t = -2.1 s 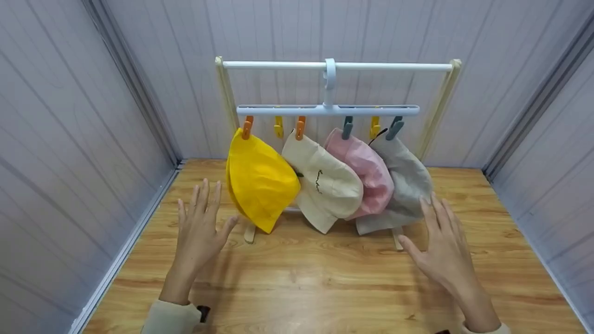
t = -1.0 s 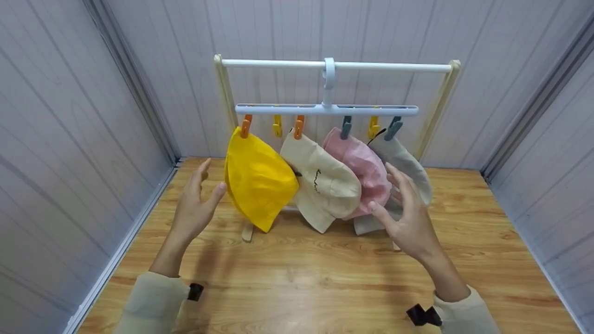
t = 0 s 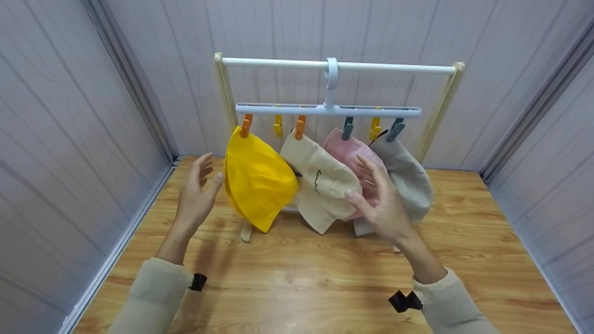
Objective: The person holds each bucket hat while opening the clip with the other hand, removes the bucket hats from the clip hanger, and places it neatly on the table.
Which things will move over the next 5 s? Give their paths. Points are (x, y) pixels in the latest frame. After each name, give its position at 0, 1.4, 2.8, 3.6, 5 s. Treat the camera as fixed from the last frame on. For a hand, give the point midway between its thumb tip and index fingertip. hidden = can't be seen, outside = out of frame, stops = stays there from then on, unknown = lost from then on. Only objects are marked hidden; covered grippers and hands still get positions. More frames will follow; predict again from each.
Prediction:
yellow bucket hat: (259, 180) (259, 180) (256, 183) (254, 185) (245, 185)
left hand: (214, 162) (226, 148) (228, 150) stops
right hand: (348, 171) (289, 150) (251, 137) (245, 119) (246, 119)

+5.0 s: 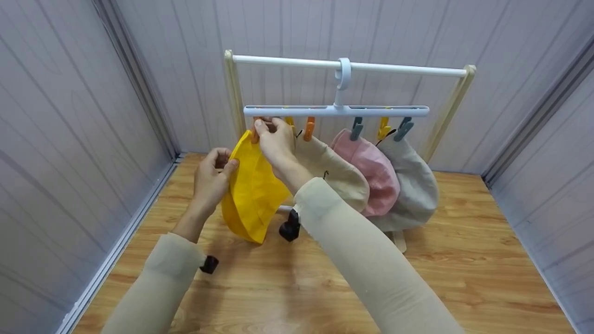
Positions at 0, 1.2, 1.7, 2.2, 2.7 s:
yellow bucket hat: (254, 188) (251, 195) (261, 199) (265, 201) (270, 203)
left hand: (231, 157) (225, 164) (227, 168) (230, 171) (235, 176)

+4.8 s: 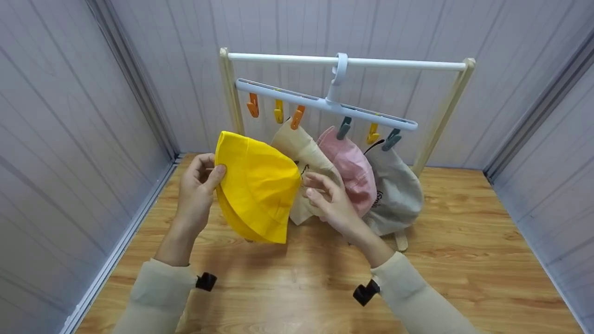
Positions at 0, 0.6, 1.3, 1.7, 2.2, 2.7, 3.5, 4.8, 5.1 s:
yellow bucket hat: (257, 186) (259, 186) (257, 188) (254, 190) (248, 193) (234, 200) (212, 223) (199, 237) (198, 237)
left hand: (220, 161) (219, 162) (217, 165) (210, 167) (199, 177) (180, 191) (164, 221) (147, 244) (146, 247)
right hand: (304, 180) (298, 205) (284, 218) (287, 214) (289, 211) (277, 211) (255, 225) (247, 241) (244, 243)

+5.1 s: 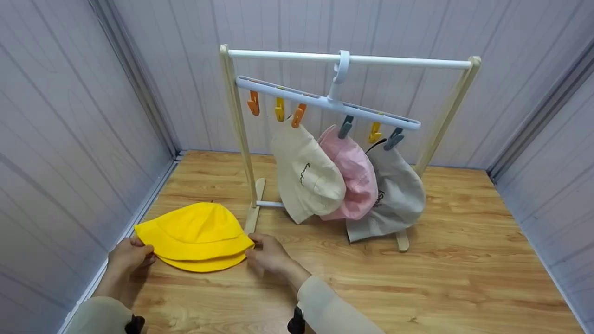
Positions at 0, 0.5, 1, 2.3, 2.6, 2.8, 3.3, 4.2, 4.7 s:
yellow bucket hat: (198, 236) (196, 238) (196, 238) (170, 233) stops
left hand: (146, 245) (144, 249) (139, 245) (214, 173) (235, 162) (251, 149) (271, 136) (279, 128) (282, 133)
right hand: (244, 242) (240, 245) (260, 233) (320, 154) (326, 142) (329, 136) (329, 132) (329, 132) (317, 124)

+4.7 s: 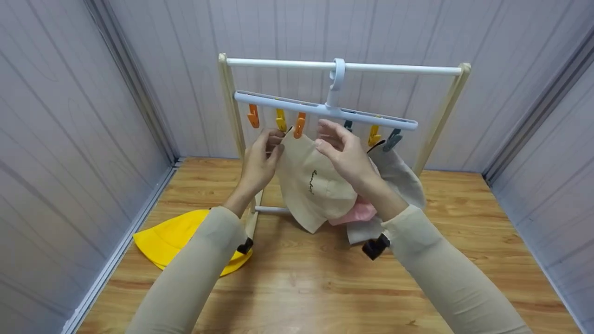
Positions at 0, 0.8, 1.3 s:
right hand: (314, 129) (300, 116) (298, 121)

